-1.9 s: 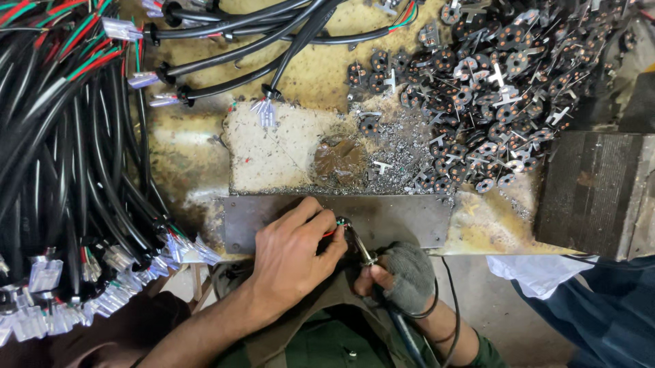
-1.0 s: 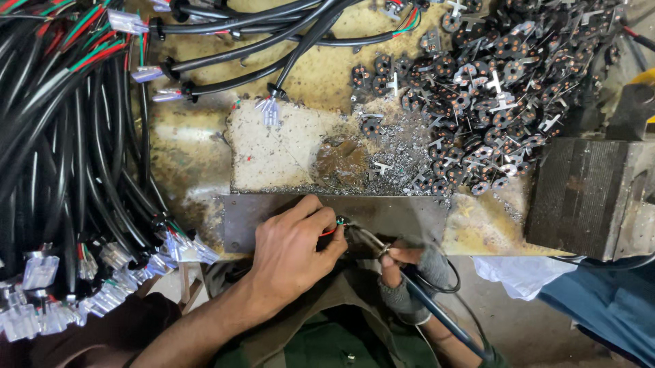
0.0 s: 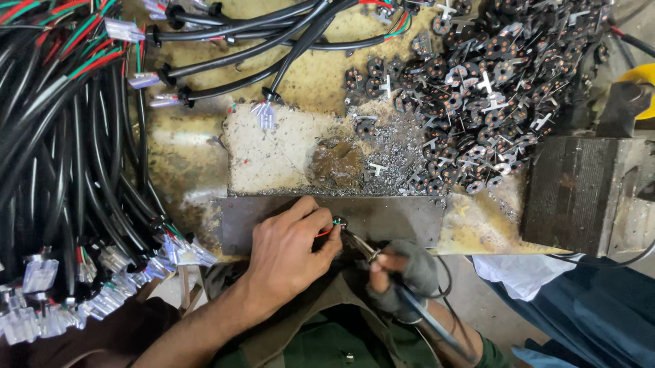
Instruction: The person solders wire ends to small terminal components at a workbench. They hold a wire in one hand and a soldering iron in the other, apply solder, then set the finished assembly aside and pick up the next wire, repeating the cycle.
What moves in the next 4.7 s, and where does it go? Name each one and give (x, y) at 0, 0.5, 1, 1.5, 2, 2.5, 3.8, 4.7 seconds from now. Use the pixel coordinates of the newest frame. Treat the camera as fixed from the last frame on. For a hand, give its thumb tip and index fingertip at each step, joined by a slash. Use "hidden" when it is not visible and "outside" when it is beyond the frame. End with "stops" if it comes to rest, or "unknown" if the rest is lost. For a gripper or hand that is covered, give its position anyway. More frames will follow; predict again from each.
blue-handled soldering iron: (407, 294) (401, 300) (405, 296) (440, 177) (429, 163) (427, 228) (402, 257) (397, 256)
small round black terminal: hidden hidden hidden hidden hidden (388, 197) (360, 222) (364, 216)
right hand: (374, 262)/(382, 259) (371, 265)/(379, 259) (376, 264)/(385, 257) (481, 122)/(449, 136) (406, 121)/(427, 113) (389, 208)/(421, 196) (357, 225)/(388, 224) (362, 219)/(392, 223)

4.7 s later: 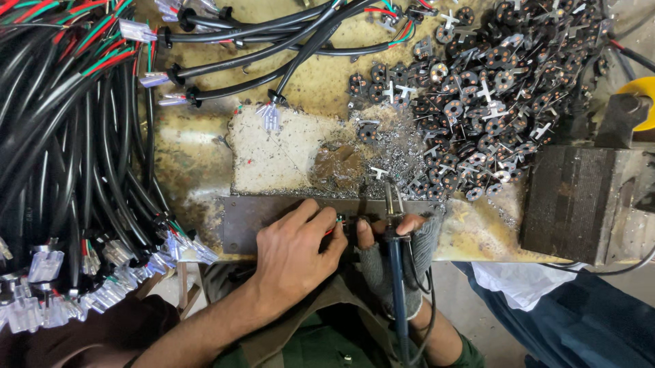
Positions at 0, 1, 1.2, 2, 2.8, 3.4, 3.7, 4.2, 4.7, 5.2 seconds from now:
blue-handled soldering iron: (395, 261) (409, 263) (399, 265) (406, 262) (415, 255) (408, 258) (408, 259) (405, 262) (389, 271) (409, 282)
black cable with colored wires and clear connector: (331, 230) (143, 226) (167, 171) outside outside outside outside hidden hidden hidden
black cable with colored wires and clear connector: hidden hidden hidden hidden (333, 247) (333, 231) (323, 241) (316, 196) (326, 226) (327, 242)
small round black terminal: (363, 219) (351, 229) stops
left hand: (341, 228)/(328, 230) (352, 148)/(323, 140) (261, 52)/outside unknown
right hand: (361, 223)/(391, 227) (375, 233)/(384, 224) (374, 251)/(380, 231) (369, 239)/(402, 228) (362, 237)/(400, 224) (360, 230)/(390, 226) (360, 231)/(393, 227) (356, 237)/(380, 230) (345, 248)/(378, 237) (376, 251)/(393, 239)

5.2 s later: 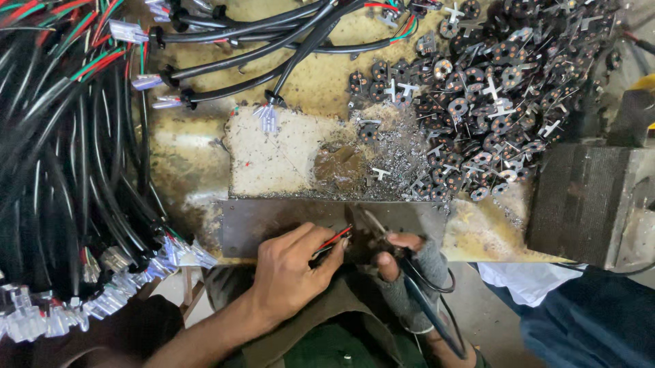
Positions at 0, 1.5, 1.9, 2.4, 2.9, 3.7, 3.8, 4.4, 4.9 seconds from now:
blue-handled soldering iron: (411, 284) (413, 302) (414, 300) (410, 308) (419, 299) (426, 295) (426, 296) (405, 259) (417, 258)
black cable with colored wires and clear connector: (327, 244) (332, 240) (332, 239) (333, 237) (332, 239) (335, 240) (335, 240) (334, 241) (339, 238)
right hand: (378, 252)/(395, 240) (387, 272)/(393, 267) (388, 270)/(391, 268) (386, 273)/(389, 273) (394, 264)/(393, 270) (402, 267)/(410, 257) (400, 268)/(410, 258) (357, 235)/(387, 227) (364, 236)/(406, 226)

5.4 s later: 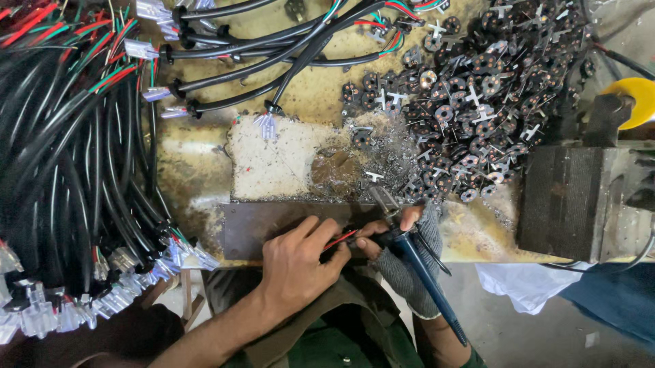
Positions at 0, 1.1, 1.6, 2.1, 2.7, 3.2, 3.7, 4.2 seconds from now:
blue-handled soldering iron: (412, 257) (403, 259) (386, 269) (372, 271) (374, 275) (388, 280) (390, 302) (389, 303)
black cable with colored wires and clear connector: (334, 244) (313, 203) (316, 233) (321, 249) (327, 250) (328, 242) (323, 245) (322, 244)
small round black terminal: hidden (330, 210) (337, 236) (340, 235) (337, 235) stops
left hand: (344, 245)/(336, 233) (325, 192)/(313, 200) (331, 225)/(320, 231) (337, 243)/(334, 238) (326, 248)/(320, 242) (333, 245)/(323, 242) stops
right hand: (361, 244)/(399, 225) (356, 238)/(392, 226) (343, 255)/(370, 238) (337, 253)/(364, 236) (371, 233)/(363, 246) (376, 243)/(369, 236) (372, 268)/(373, 269) (377, 271)/(384, 265)

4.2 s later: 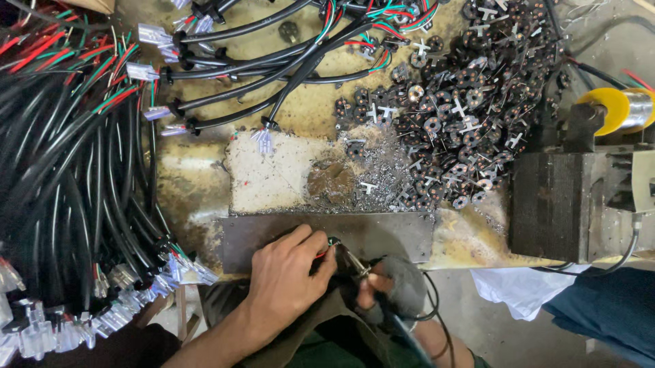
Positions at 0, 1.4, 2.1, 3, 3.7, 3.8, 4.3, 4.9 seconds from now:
blue-handled soldering iron: (389, 313) (397, 313) (413, 305) (367, 150) (405, 265) (407, 265) (400, 281) (393, 267)
right hand: (375, 281)/(382, 274) (372, 278)/(373, 276) (388, 273)/(392, 266) (367, 85)/(350, 114) (423, 224)/(407, 232) (423, 220)/(405, 231) (402, 227)/(397, 228) (351, 240)/(385, 235)

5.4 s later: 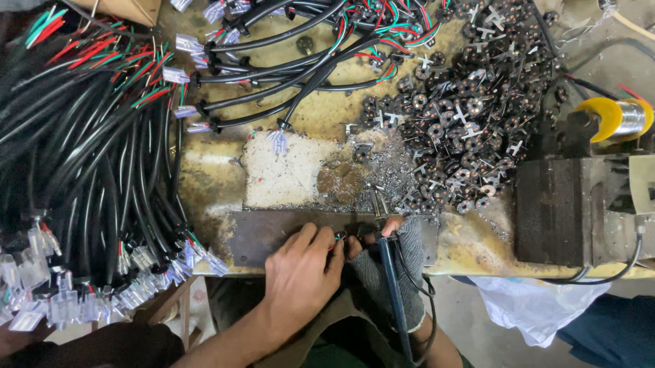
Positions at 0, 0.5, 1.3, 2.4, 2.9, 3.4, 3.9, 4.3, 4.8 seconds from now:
blue-handled soldering iron: (389, 264) (391, 266) (388, 268) (399, 270) (403, 269) (403, 269) (396, 274) (395, 274) (385, 281)
black cable with colored wires and clear connector: (332, 249) (271, 183) outside stops
black cable with colored wires and clear connector: hidden hidden (18, 119) (332, 248) (338, 249) (334, 249) (321, 248) (316, 206) (320, 243)
left hand: (339, 247)/(326, 247) (287, 211)/(289, 185) (45, 177)/(70, 186) (341, 250)/(343, 242) (340, 241)/(339, 255) (343, 246)/(338, 238) (338, 246)/(334, 242) (323, 210)/(318, 206) (336, 242)/(328, 236)
right hand: (351, 240)/(380, 233) (349, 239)/(380, 230) (355, 240)/(380, 235) (357, 242)/(389, 235) (358, 242)/(389, 233) (356, 251)/(388, 233) (355, 242)/(385, 236) (354, 247)/(385, 236) (349, 264)/(376, 242)

